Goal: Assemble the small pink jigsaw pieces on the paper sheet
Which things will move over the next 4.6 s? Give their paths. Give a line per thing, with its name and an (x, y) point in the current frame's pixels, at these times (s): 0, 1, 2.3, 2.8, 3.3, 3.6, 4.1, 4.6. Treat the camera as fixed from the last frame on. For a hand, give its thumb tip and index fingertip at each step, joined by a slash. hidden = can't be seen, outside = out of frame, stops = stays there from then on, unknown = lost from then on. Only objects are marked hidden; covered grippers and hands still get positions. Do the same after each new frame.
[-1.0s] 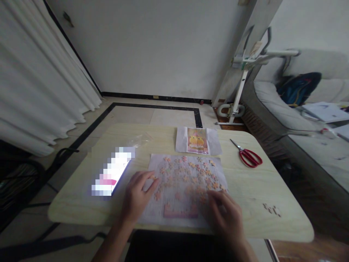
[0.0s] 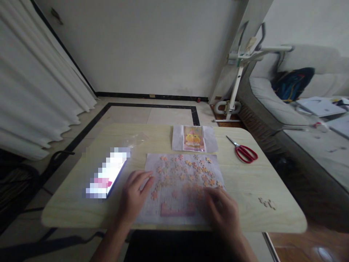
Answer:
left hand: (150, 179)/(153, 175) (152, 178)/(153, 176) (153, 183)/(154, 180) (150, 184)/(152, 178) (148, 184)/(151, 179) (150, 182)/(151, 182) (149, 179)/(149, 178) (150, 179)/(151, 175)

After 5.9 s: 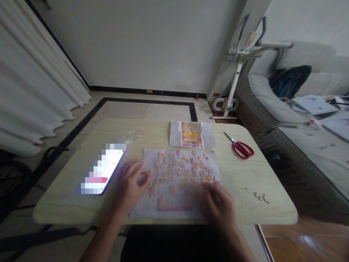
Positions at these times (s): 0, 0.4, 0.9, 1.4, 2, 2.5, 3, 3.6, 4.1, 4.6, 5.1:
small pink jigsaw piece: hidden hidden hidden hidden hidden hidden hidden (203, 171) (202, 171) (208, 175) (216, 178)
left hand: (148, 174)/(147, 175) (147, 175)/(149, 169) (147, 174)/(148, 172) (150, 175)/(148, 170) (147, 175)/(148, 172) (147, 175)/(148, 172) (148, 174)/(147, 174) (145, 176)/(148, 174) (150, 191)/(154, 187) (156, 191)/(159, 186) (170, 190)/(170, 191)
right hand: (205, 189)/(201, 188) (205, 190)/(201, 188) (204, 190)/(201, 188) (205, 190)/(201, 188) (204, 190)/(201, 188) (207, 189)/(203, 187) (214, 183)/(210, 179) (205, 176)/(201, 172) (205, 176)/(201, 173) (209, 177)/(208, 179) (218, 178)/(217, 177)

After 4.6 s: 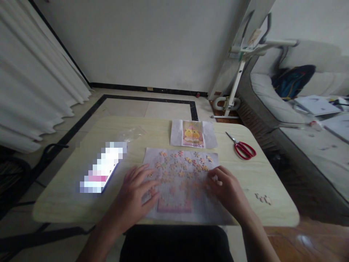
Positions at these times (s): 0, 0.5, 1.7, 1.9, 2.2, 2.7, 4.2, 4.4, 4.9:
small pink jigsaw piece: (209, 175) (218, 179) (190, 188) (190, 189) (191, 188) (190, 188) (186, 200) (190, 195) (205, 179)
left hand: (157, 191)/(159, 186) (171, 190)/(171, 191) (179, 198)/(187, 193) (184, 199)/(190, 194) (184, 195)/(182, 192) (183, 191)/(185, 191) (180, 198)/(181, 201) (176, 198)/(177, 200) (150, 179)/(152, 176)
right hand: (210, 178)/(209, 180) (220, 180)/(219, 178) (194, 189)/(196, 193) (193, 190)/(195, 194) (193, 192)/(196, 196) (192, 193)/(192, 194) (193, 201)/(190, 205) (199, 199)/(195, 202) (208, 180)/(207, 182)

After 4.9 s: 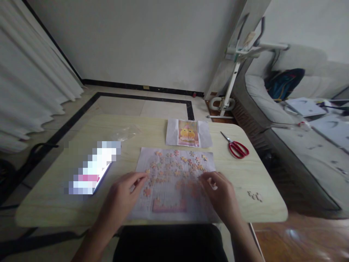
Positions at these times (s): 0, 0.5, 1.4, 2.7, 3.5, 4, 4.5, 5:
left hand: (144, 179)/(146, 176) (145, 180)/(147, 179) (130, 181)/(141, 172) (136, 183)/(143, 179) (138, 181)/(145, 179) stops
right hand: (202, 179)/(201, 181) (202, 177)/(200, 176) (235, 187)/(226, 188) (213, 185)/(207, 178) (197, 185)/(191, 182) (199, 187)/(194, 182) (185, 206)/(181, 200) (183, 211)/(173, 210)

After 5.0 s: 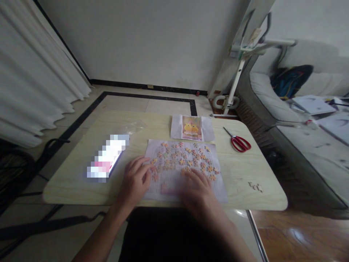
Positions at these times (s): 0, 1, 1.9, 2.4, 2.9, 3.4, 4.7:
right hand: (188, 196)/(178, 194) (207, 186)/(201, 182) stops

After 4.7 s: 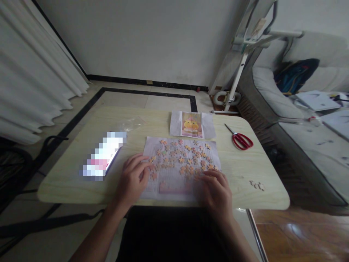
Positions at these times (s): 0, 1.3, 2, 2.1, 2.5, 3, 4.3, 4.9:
small pink jigsaw piece: hidden (214, 177) (208, 177) (202, 177) (188, 180) (187, 178) (189, 177) (207, 178)
left hand: (146, 167)/(153, 167) (146, 167)/(152, 166) (152, 172)/(157, 169) (154, 178)/(160, 175) (184, 219)/(189, 204) (186, 215)/(187, 200) (185, 214)/(187, 196) (183, 214)/(189, 189)
right hand: (206, 183)/(200, 179) (217, 185)/(213, 182) (211, 184)/(207, 177) (206, 184)/(202, 178) (192, 185)/(189, 190) (191, 185)/(187, 188) (195, 182)/(187, 182) (216, 182)/(208, 180)

